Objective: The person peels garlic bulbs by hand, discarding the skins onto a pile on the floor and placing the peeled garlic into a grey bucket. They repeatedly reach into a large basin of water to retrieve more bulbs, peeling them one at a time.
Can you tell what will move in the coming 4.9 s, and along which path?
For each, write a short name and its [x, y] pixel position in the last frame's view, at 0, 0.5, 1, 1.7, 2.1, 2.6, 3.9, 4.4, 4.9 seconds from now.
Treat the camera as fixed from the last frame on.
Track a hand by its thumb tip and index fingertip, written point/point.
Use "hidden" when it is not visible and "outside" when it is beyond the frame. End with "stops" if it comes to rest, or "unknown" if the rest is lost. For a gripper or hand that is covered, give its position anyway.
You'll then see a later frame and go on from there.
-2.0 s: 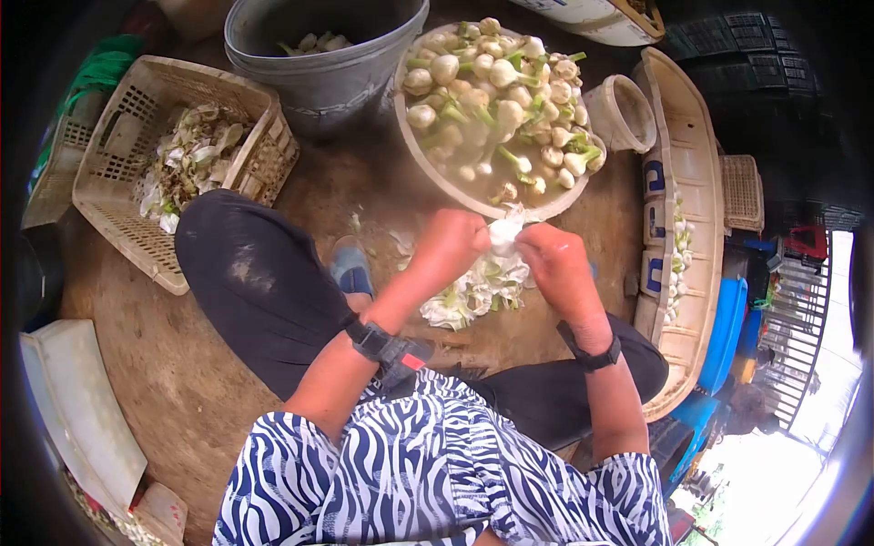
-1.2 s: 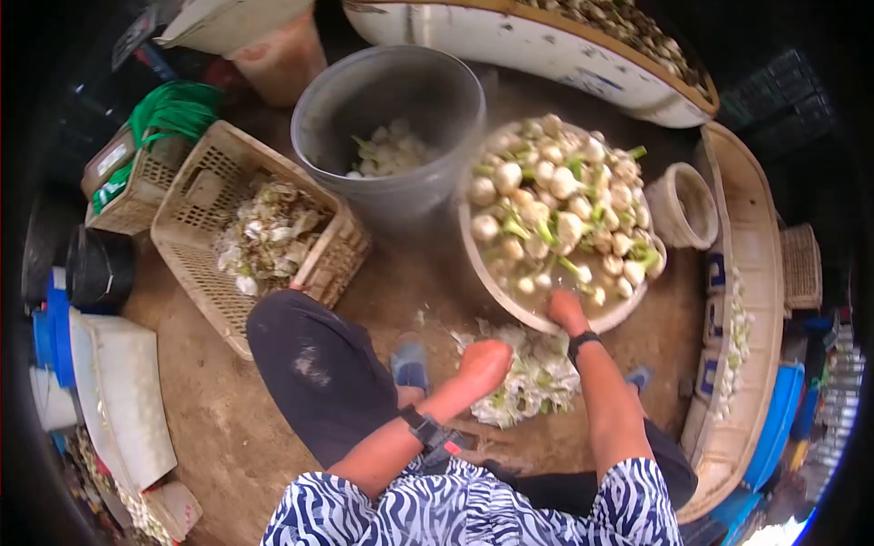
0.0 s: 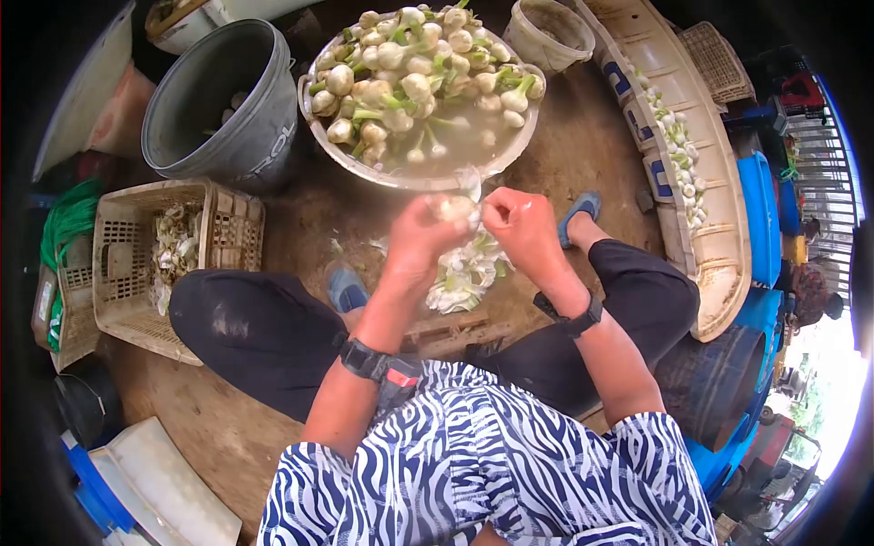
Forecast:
garlic bulb: [455, 210] [438, 221] [452, 222] [448, 219] [241, 67] hidden hidden hidden hidden
garlic bulb: hidden hidden hidden hidden hidden [443, 166] [456, 208] [437, 219] [442, 220]
left hand: [467, 220]/[461, 197] [439, 221]/[454, 210] [462, 240]/[472, 219] [462, 243]/[466, 213] [230, 89]/[270, 74] [424, 179]/[418, 162] [460, 216]/[456, 194] [442, 220]/[454, 206] [457, 230]/[457, 197]
right hand: [488, 205]/[492, 212] [467, 222]/[454, 209] [473, 227]/[470, 222] [495, 192]/[493, 195] [478, 167]/[470, 151] [441, 156]/[433, 164] [480, 206]/[479, 201] [465, 219]/[451, 205] [466, 221]/[462, 221]

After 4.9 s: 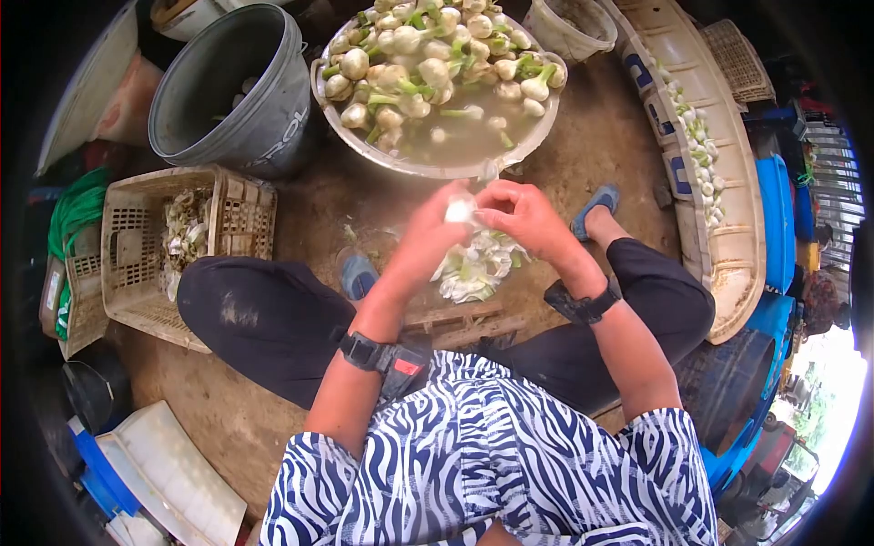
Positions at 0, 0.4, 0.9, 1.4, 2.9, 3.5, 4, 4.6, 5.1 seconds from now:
garlic bulb: [459, 210] [461, 215] [217, 48] hidden hidden hidden hidden hidden hidden
garlic bulb: hidden hidden [501, 121] [462, 154] [456, 221] [468, 219] [467, 221] [648, 137] hidden
left hand: [474, 222]/[475, 187] [478, 222]/[486, 199] [227, 83]/[254, 73] [446, 157]/[462, 170] [465, 229]/[471, 193] [476, 233]/[469, 204] [480, 238]/[477, 195] [473, 222]/[457, 166] [457, 207]/[452, 189]
right hand: [484, 213]/[480, 212] [500, 185]/[493, 188] [506, 138]/[510, 129] [462, 169]/[457, 133] [482, 222]/[479, 216] [490, 221]/[487, 216] [537, 174]/[529, 171] [660, 147]/[649, 135] [546, 68]/[562, 63]

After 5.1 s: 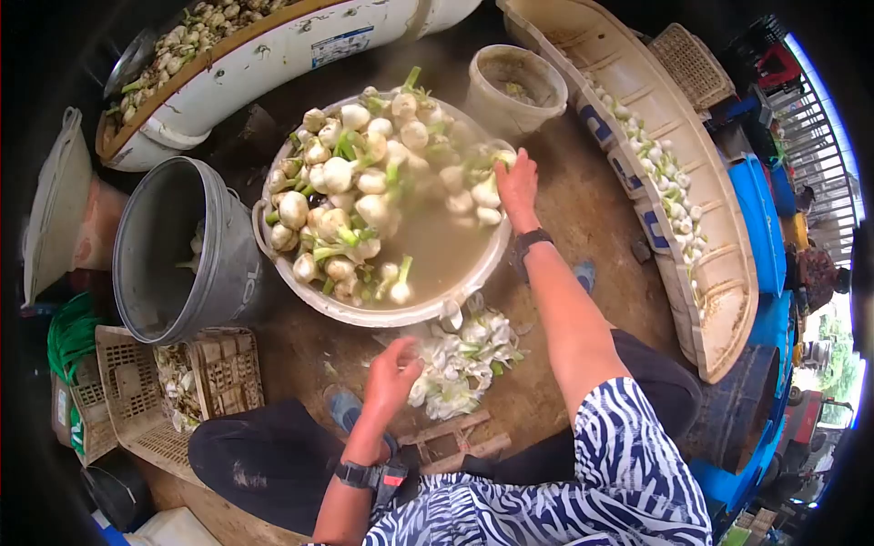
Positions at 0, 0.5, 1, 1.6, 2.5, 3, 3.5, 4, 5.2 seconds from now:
large garlic bulb with green stem: [486, 192] [488, 209] [413, 295] [438, 381] [442, 395] [443, 389] [439, 388] [429, 380] [462, 367]
left hand: [419, 364]/[413, 342] [431, 369]/[427, 351] [399, 323]/[426, 321] [418, 384]/[437, 369] [432, 401]/[442, 394] [451, 405]/[443, 374] [440, 401]/[454, 378] [435, 400]/[437, 374] [458, 393]/[449, 385]
right hand: [494, 166]/[511, 154] [462, 241]/[474, 227] [438, 298]/[438, 293] [469, 387]/[475, 391] [466, 384]/[473, 382] [470, 380]/[464, 381] [495, 354]/[482, 348] [458, 383]/[461, 378] [480, 378]/[479, 376]

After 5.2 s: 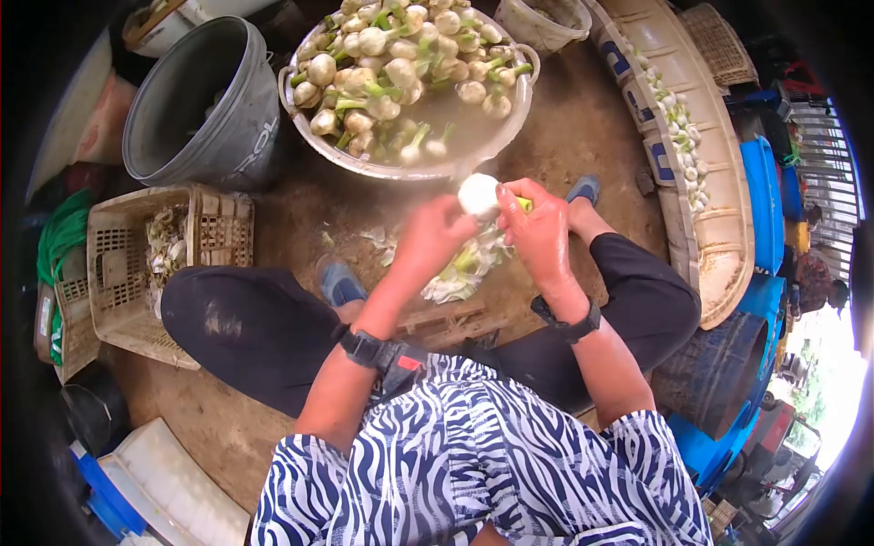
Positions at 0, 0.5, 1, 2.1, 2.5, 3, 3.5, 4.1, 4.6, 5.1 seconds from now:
large garlic bulb with green stem: [478, 195] [476, 202] [647, 128] hidden hidden hidden hidden hidden hidden hidden
garlic bulb: hidden hidden hidden [450, 185] [454, 203] [452, 211] [436, 216] [449, 216] [441, 211] [420, 207]
left hand: [472, 220]/[462, 218] [458, 219]/[448, 224] [429, 226]/[422, 215] [448, 177]/[453, 170] [463, 212]/[450, 192] [456, 225]/[447, 207] [431, 212]/[449, 201] [462, 233]/[471, 195] [456, 216]/[451, 200] [412, 193]/[426, 191]
right hand: [500, 193]/[497, 197] [499, 197]/[496, 203] [676, 154]/[664, 144] [473, 169]/[468, 169] [479, 205]/[483, 209] [488, 194]/[494, 201] [462, 216]/[457, 207] [470, 212]/[466, 213] [469, 203]/[465, 205] [450, 232]/[449, 181]

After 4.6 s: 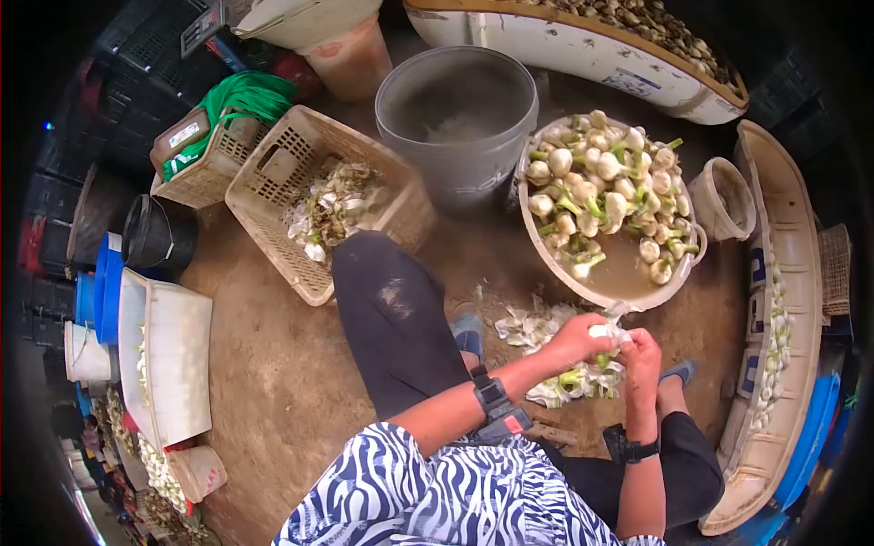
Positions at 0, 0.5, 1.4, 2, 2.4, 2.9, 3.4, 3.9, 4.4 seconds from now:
small white plastic bucket: [722, 201] [722, 201] [732, 198] [732, 247] [727, 254] stops
garlic bulb: [604, 333] [590, 321] hidden hidden hidden hidden hidden hidden hidden
left hand: [615, 343]/[613, 329] [592, 308]/[598, 312] [599, 274]/[598, 272] [619, 271]/[619, 271] [616, 268]/[617, 268] [610, 263]/[609, 264] [607, 256]/[612, 241] [609, 272]/[613, 258] [581, 273]/[575, 264]
right hand: [624, 339]/[620, 338] [604, 351]/[621, 316] [736, 226]/[737, 220] [743, 237]/[740, 242] [712, 255]/[711, 254] [706, 251]/[709, 255] [719, 246]/[719, 243] [659, 268]/[664, 259] [617, 260]/[614, 257]

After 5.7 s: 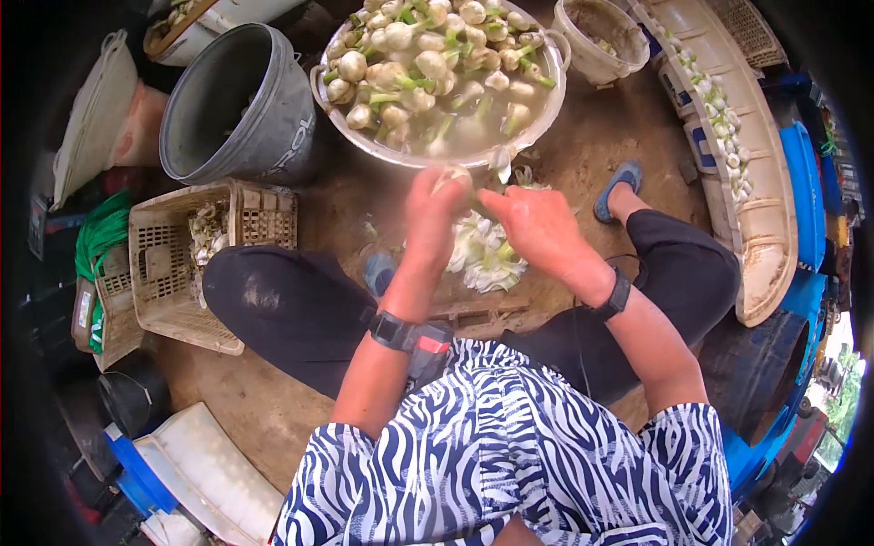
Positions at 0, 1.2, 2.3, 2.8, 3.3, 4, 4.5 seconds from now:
small knife: [475, 198] [520, 173] [528, 164] [506, 178] [550, 140] [712, 152] [492, 112]
large garlic bulb with thick stem: [453, 183] [480, 203] [465, 180] [456, 169] [500, 175] [695, 90] hidden
left hand: [459, 176]/[459, 171] [488, 221]/[489, 175] [460, 188]/[470, 164] [450, 180]/[458, 159] [467, 191]/[469, 177] [464, 224]/[461, 217] [457, 211]/[452, 196]
right hand: [509, 214]/[492, 200] [515, 188]/[523, 191] [506, 179]/[514, 177] [502, 198]/[510, 198] [512, 164]/[513, 160] [719, 124]/[712, 119] [483, 134]/[482, 126]

